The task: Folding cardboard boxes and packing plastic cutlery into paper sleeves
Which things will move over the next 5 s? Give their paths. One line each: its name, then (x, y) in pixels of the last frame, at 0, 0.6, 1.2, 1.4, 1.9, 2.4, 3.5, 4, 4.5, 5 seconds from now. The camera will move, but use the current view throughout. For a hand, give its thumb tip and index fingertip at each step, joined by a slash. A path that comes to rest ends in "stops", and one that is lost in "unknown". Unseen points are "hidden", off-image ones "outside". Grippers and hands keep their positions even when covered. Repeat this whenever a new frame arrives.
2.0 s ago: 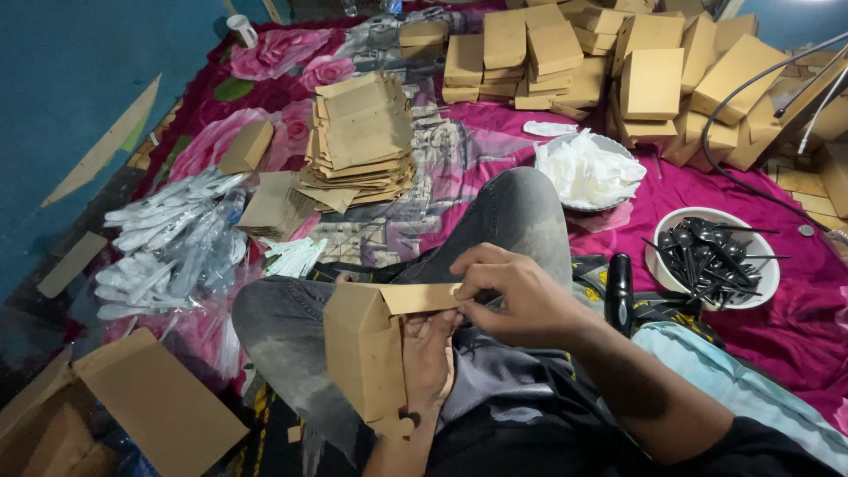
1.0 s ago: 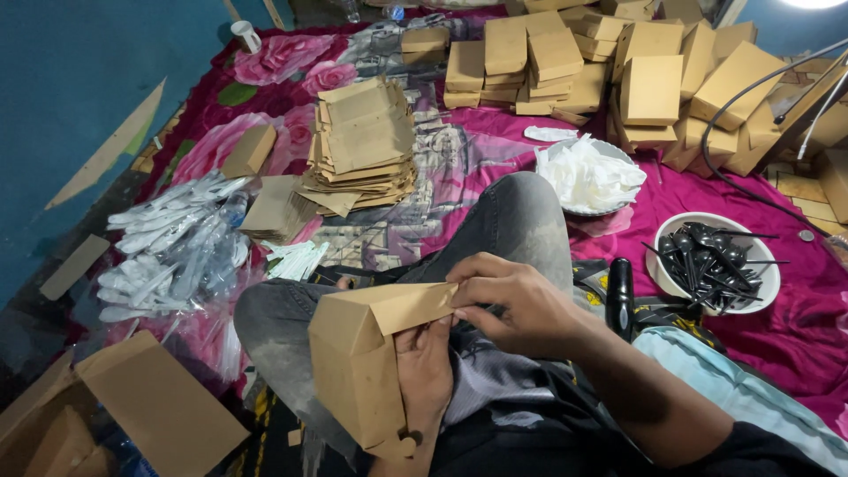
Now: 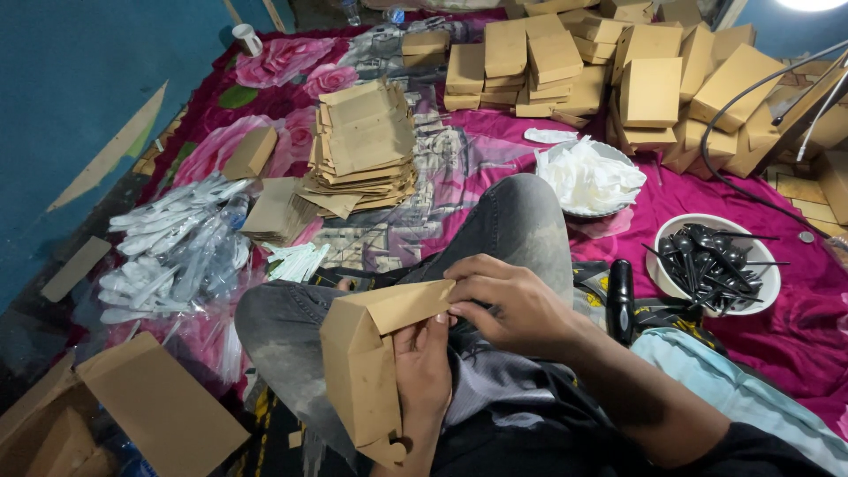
brown cardboard food box: (368, 348) (369, 350) (360, 342) (360, 337) (428, 280) (446, 285) (460, 236) (457, 220) (420, 264) (366, 281)
left hand: (438, 318)/(429, 298) (437, 313)/(432, 298) (437, 316)/(426, 301) (436, 314)/(429, 301) (450, 356)/(455, 327) (453, 341)/(452, 340) (455, 331)/(452, 334) (450, 326)/(446, 321) (442, 306)/(420, 277) (409, 299)/(401, 298)
right hand: (454, 304)/(448, 301) (451, 300)/(446, 296) (450, 317)/(443, 296) (454, 322)/(443, 290) (460, 310)/(451, 248) (474, 270)/(479, 255) (502, 235)/(502, 229) (499, 233)/(501, 223) (456, 283)/(447, 263) (445, 332)/(437, 314)

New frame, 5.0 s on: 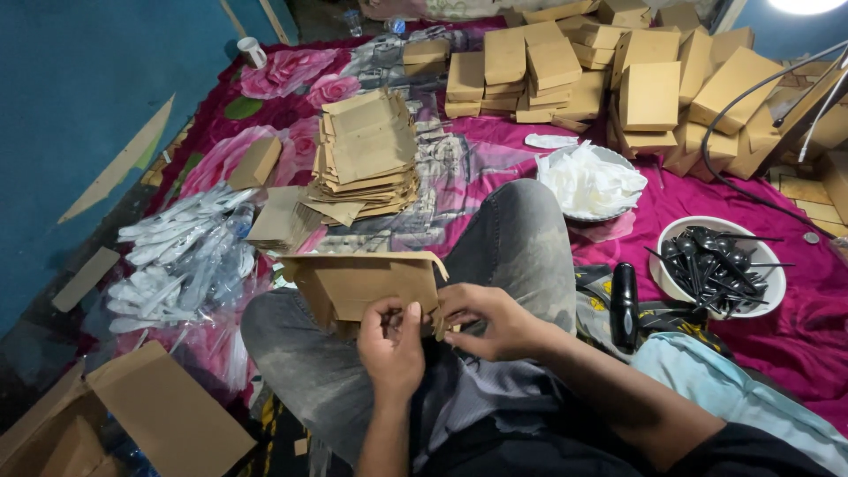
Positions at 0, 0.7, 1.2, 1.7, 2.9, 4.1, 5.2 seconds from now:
brown cardboard food box: (368, 288) (385, 282) (415, 288) (412, 288) (412, 284) (410, 289) (406, 288)
left hand: (411, 305)/(403, 304) (426, 316)/(421, 314) (435, 314)/(429, 305) (443, 315)/(435, 307) (440, 314)/(441, 317) (442, 317)/(446, 319) (431, 313)/(435, 314)
right hand: (447, 337)/(438, 319) (465, 326)/(453, 327) (448, 315)/(461, 308) (455, 308)/(465, 303) (455, 303)/(463, 301) (452, 312)/(463, 299) (451, 304)/(454, 283)

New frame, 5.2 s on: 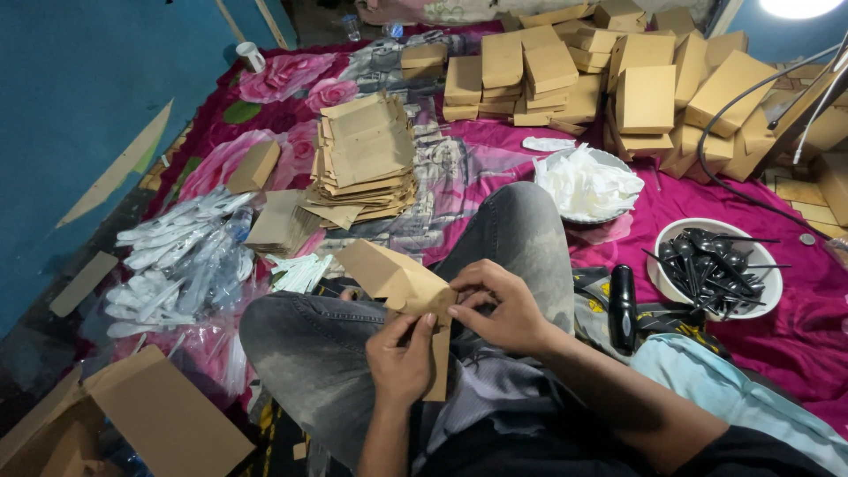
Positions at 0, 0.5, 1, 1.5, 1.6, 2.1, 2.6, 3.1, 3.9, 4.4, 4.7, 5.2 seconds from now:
brown cardboard food box: (404, 291) (408, 293) (398, 301) (391, 308) (391, 308) (392, 309) (396, 305) (400, 301) (452, 294) (450, 302) (450, 305) (456, 311)
left hand: (430, 316)/(433, 317) (432, 316)/(435, 322) (438, 324)/(440, 326) (437, 324)/(432, 307) (434, 323)/(430, 308) (434, 319)/(431, 304) (430, 324)/(423, 305) (413, 318)/(401, 304) (445, 323)/(442, 292) (436, 319)/(437, 301) (441, 324)/(438, 298) (452, 329)/(454, 310)
right hand: (449, 307)/(452, 285) (450, 306)/(450, 303) (452, 305)/(448, 292) (442, 326)/(442, 292) (442, 327)/(445, 294) (443, 331)/(441, 296) (445, 323)/(446, 294) (441, 332)/(447, 299) (446, 324)/(441, 271) (457, 326)/(445, 301) (451, 326)/(449, 306) (460, 328)/(453, 307)

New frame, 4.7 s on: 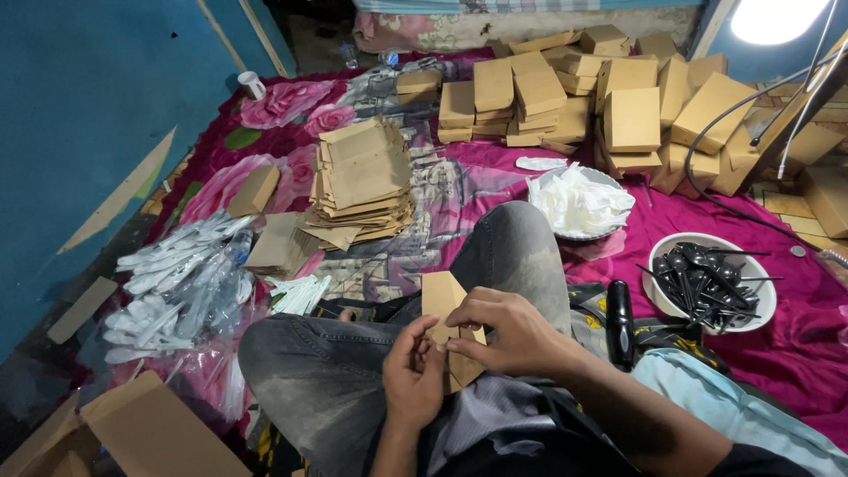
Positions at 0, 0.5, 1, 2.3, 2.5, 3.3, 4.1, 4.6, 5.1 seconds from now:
brown cardboard food box: (448, 325) (453, 331) (457, 338) (430, 339) (427, 338) (423, 333) (409, 317) (413, 318) (437, 318)
left hand: (439, 343)/(436, 318) (450, 349)/(451, 329) (456, 349)/(443, 339) (450, 341)/(451, 336) (441, 338)/(440, 336) (445, 341)/(443, 338) (436, 339)/(433, 338) (447, 339)/(447, 338) (439, 335)/(421, 323)
right hand: (449, 345)/(446, 326) (457, 347)/(450, 327) (460, 334)/(439, 318) (469, 342)/(457, 316) (473, 339)/(440, 315) (449, 342)/(439, 322) (447, 329)/(457, 308) (445, 327)/(455, 312) (452, 324)/(452, 317)

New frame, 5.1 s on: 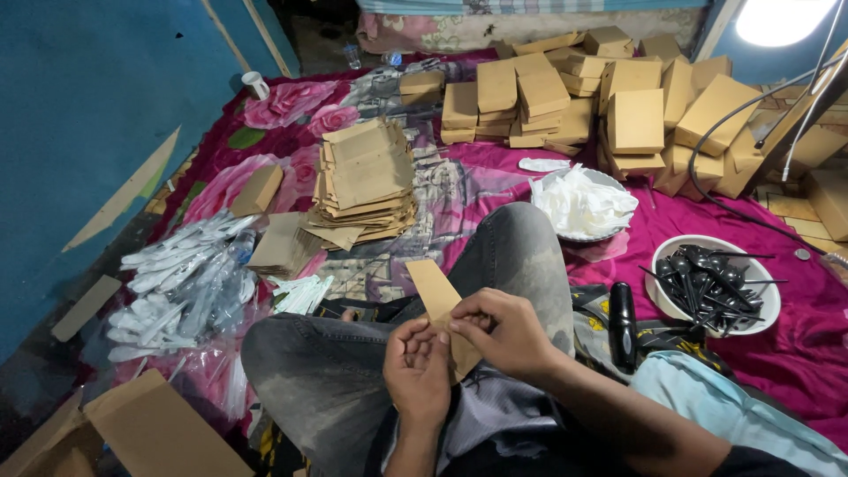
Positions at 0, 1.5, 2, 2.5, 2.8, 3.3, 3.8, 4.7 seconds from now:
brown cardboard food box: (440, 318) (449, 324) (450, 325) (450, 332) (417, 324) (432, 308) (393, 340) (393, 340)
left hand: (441, 335)/(423, 323) (442, 335)/(436, 322) (447, 337)/(442, 324) (446, 341)/(445, 329) (474, 357)/(480, 343) (483, 383)/(506, 379) (440, 357)/(422, 331) (437, 339)/(433, 332)
right hand: (455, 324)/(455, 317) (450, 330)/(463, 325) (455, 341)/(462, 312) (467, 363)/(462, 303) (468, 316)/(458, 286) (496, 274)/(487, 254) (486, 325)/(458, 305) (469, 372)/(452, 336)

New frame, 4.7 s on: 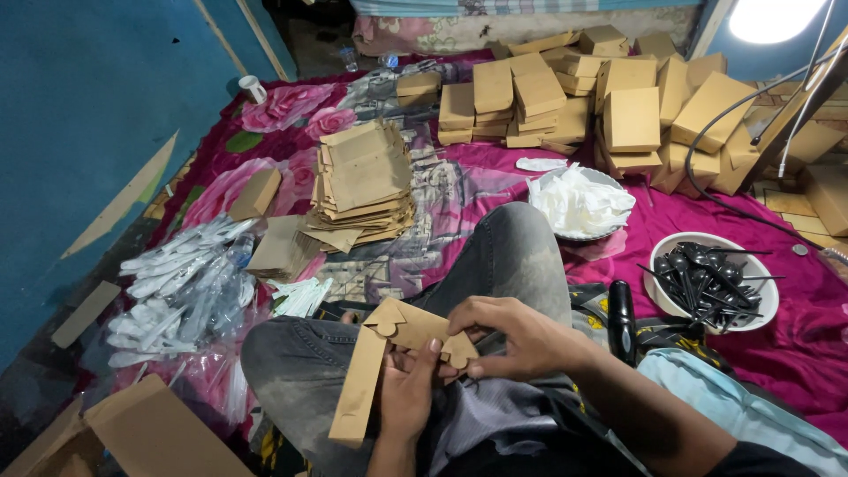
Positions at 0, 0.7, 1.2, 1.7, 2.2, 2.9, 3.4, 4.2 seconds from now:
left hand: (435, 340)/(431, 334) (442, 341)/(440, 333) (448, 346)/(457, 365) (450, 342)/(451, 325) (450, 342)/(456, 331) (449, 342)/(450, 327) (451, 343)/(452, 325) (436, 337)/(435, 325)
right hand: (466, 374)/(449, 337) (470, 375)/(452, 335) (465, 362)/(479, 339) (462, 341)/(483, 333) (460, 335)/(471, 331) (459, 337)/(473, 332) (459, 343)/(473, 332) (457, 329)/(459, 309)

